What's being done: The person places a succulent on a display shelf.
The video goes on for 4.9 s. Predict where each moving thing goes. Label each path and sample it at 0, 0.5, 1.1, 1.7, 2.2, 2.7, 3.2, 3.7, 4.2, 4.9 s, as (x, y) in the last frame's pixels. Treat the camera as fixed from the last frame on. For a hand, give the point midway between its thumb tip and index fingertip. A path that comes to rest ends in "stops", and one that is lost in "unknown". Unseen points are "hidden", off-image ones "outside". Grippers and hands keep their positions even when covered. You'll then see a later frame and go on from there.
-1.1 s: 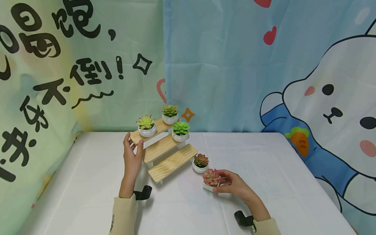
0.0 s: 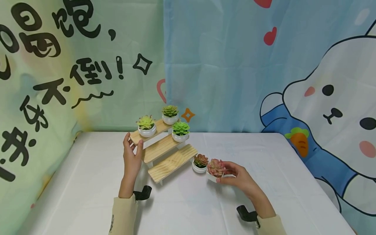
pink succulent in square white pot: (216, 170) (209, 159) (192, 153) (177, 146) (166, 141) (159, 142) stops
right hand: (228, 166) (222, 156) (207, 150) (192, 144) (183, 140) (175, 140) (173, 140) (174, 140) (175, 141) (187, 143)

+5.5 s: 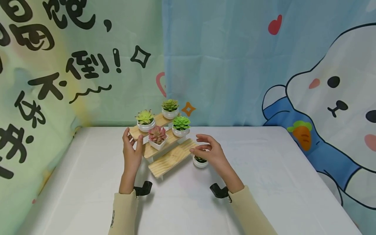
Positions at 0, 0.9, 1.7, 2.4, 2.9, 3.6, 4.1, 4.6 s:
red-green succulent in round white pot: (200, 159) (200, 159) (201, 158) (203, 155) (206, 150) (192, 147) (183, 148) (181, 149)
right hand: (205, 140) (217, 148) (211, 153) (213, 151) (216, 146) (204, 143) (195, 143) (193, 144)

